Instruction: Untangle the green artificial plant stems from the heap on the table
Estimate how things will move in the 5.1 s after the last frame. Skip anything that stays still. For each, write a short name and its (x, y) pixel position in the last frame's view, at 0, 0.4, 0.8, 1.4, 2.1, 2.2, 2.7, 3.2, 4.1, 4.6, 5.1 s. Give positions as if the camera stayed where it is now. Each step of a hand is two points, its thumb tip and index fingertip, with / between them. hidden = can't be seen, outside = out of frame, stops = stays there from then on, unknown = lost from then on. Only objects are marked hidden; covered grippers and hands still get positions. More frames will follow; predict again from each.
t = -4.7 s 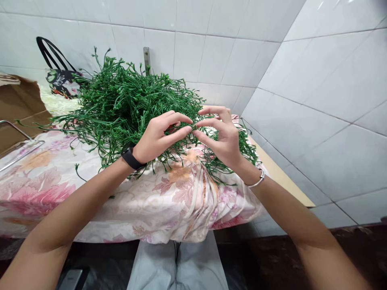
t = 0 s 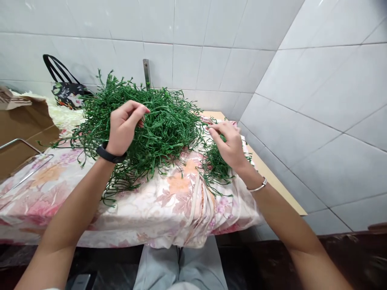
green artificial stem: (207, 129) (222, 128) hidden hidden hidden hidden hidden hidden hidden hidden hidden
green artificial stem: hidden hidden hidden (185, 150) (186, 151) (186, 151) (213, 135) (227, 125) hidden hidden hidden
left hand: (142, 105)/(146, 112) (171, 144)/(179, 136) (181, 148)/(186, 140) (181, 157)/(191, 135) (182, 151)/(182, 154) (183, 151)/(182, 154) (184, 150)/(181, 157) (183, 150)/(182, 151) (181, 149)/(182, 145) (182, 150)/(179, 147) (181, 149)/(181, 148)
right hand: (211, 130)/(206, 131) (225, 125)/(222, 125) (217, 127)/(212, 123) (192, 151)/(190, 148) (193, 150)/(193, 149) (193, 149)/(194, 149) (225, 124)/(223, 131) (231, 125)/(231, 127) (186, 156)/(186, 154) (195, 147)/(197, 151) (193, 149)/(193, 147)

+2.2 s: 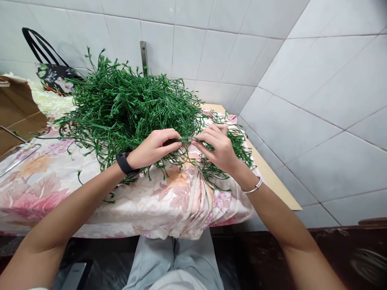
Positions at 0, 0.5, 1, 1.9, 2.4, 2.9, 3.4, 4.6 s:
green artificial stem: (187, 143) (217, 127) (230, 117) hidden hidden hidden hidden hidden
left hand: (184, 144)/(182, 147) (185, 143)/(181, 150) (184, 143)/(182, 144) (181, 142)/(183, 137) (182, 143)/(180, 139) (182, 141)/(182, 141) (178, 137)/(177, 139) (184, 153)/(177, 158)
right hand: (194, 142)/(195, 142) (230, 116)/(227, 124) (235, 117)/(234, 120) (187, 149)/(186, 147) (197, 140)/(198, 144) (195, 141)/(194, 139) (189, 147)/(193, 153) (190, 152)/(194, 159)

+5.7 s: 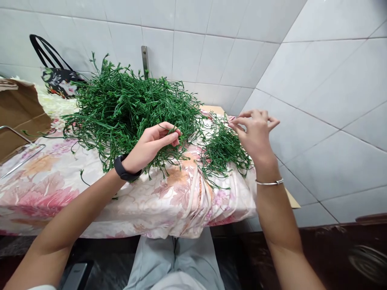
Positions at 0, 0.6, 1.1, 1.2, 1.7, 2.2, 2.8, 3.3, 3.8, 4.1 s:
green artificial stem: hidden (188, 140) (188, 148) (187, 148) (186, 142) (215, 128) (223, 126) hidden hidden hidden
green artificial stem: hidden hidden hidden hidden hidden hidden hidden hidden (184, 150) (193, 145)
left hand: (179, 135)/(179, 134) (182, 140)/(186, 132) (185, 146)/(182, 145) (184, 145)/(183, 144) (183, 146)/(183, 143) (175, 141)/(175, 143) (181, 143)/(181, 143) (181, 141)/(180, 142) (183, 146)/(183, 142) (182, 148)/(182, 148)
right hand: (230, 121)/(229, 125) (199, 135)/(195, 139) (189, 147)/(194, 149) (191, 146)/(196, 149) (189, 146)/(188, 141) (218, 125)/(220, 130) (227, 128)/(224, 122) (222, 141)/(220, 120) (187, 156)/(187, 154) (203, 140)/(208, 148)

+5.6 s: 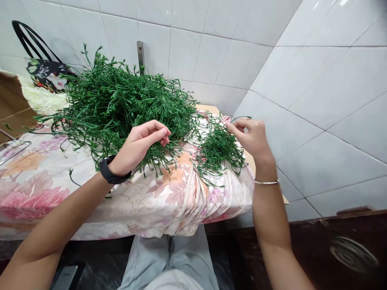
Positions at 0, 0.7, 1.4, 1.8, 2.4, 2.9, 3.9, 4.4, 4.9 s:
green artificial stem: (238, 119) (229, 123) hidden hidden hidden hidden hidden hidden hidden
green artificial stem: hidden hidden (175, 146) (180, 107) (184, 102) (171, 120) (184, 133) (182, 139) (185, 147)
left hand: (167, 131)/(171, 134) (173, 155)/(173, 155) (175, 148)/(177, 149) (167, 137)/(163, 116) (166, 146)/(164, 105) (175, 144)/(176, 142) (187, 137)/(183, 137) (181, 142)/(180, 143) (183, 143)/(182, 145)
right hand: (228, 125)/(232, 136) (227, 125)/(233, 136) (172, 160)/(171, 145) (204, 97)/(200, 96) (204, 85)/(202, 83) (181, 121)/(173, 105) (187, 134)/(188, 131) (186, 141)/(185, 142) (187, 142)/(192, 150)

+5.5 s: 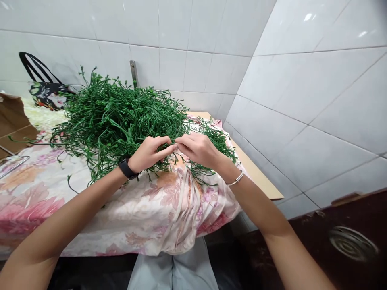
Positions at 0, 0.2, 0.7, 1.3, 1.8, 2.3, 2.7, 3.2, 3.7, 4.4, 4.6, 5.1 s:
green artificial stem: (176, 146) (176, 145) (176, 145) (207, 118) hidden hidden hidden hidden hidden hidden hidden hidden
green artificial stem: hidden hidden hidden hidden (163, 143) (166, 140) (174, 137) (172, 143) (171, 154) (172, 146) (173, 145) (203, 119)
left hand: (176, 148)/(170, 152) (176, 145)/(169, 151) (176, 143)/(169, 151) (168, 134)/(164, 141) (162, 131)/(163, 140) (163, 137)/(163, 136) (171, 142)/(170, 140) (168, 144)/(169, 143) (172, 153)/(171, 154) (171, 144)/(167, 151) (169, 142)/(165, 148) (163, 132)/(166, 136)
right hand: (178, 145)/(177, 146) (179, 143)/(181, 147) (177, 143)/(183, 151) (209, 118)/(206, 117) (206, 121)/(208, 121) (181, 136)/(177, 136) (179, 143)/(186, 146) (175, 146)/(183, 147) (173, 157)/(175, 160) (173, 146)/(179, 153) (175, 144)/(179, 149) (206, 118)/(203, 118)

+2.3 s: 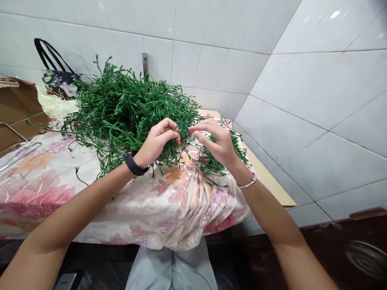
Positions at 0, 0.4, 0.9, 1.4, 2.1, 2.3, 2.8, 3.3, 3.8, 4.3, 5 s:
green artificial stem: (180, 137) (188, 134) (185, 140) (183, 151) (184, 143) (185, 142) (217, 118) hidden hidden hidden hidden
branched green artificial sprig: hidden hidden hidden hidden hidden hidden (174, 143) (179, 147) (182, 147) (180, 152) (181, 156)
left hand: (178, 134)/(177, 132) (186, 140)/(184, 137) (182, 141)/(182, 139) (183, 151)/(182, 152) (184, 141)/(178, 148) (181, 139)/(177, 145) (178, 128)/(180, 132) (184, 133)/(182, 137) (189, 148)/(183, 143) (181, 151)/(176, 149) (188, 159)/(188, 164)
right hand: (196, 133)/(191, 134) (193, 140)/(200, 144) (189, 143)/(197, 145) (185, 155)/(186, 158) (186, 143)/(191, 151) (188, 141)/(191, 147) (221, 116)/(217, 116) (214, 117)/(206, 125) (188, 146)/(190, 148) (185, 151)/(187, 146) (190, 154)/(191, 162)

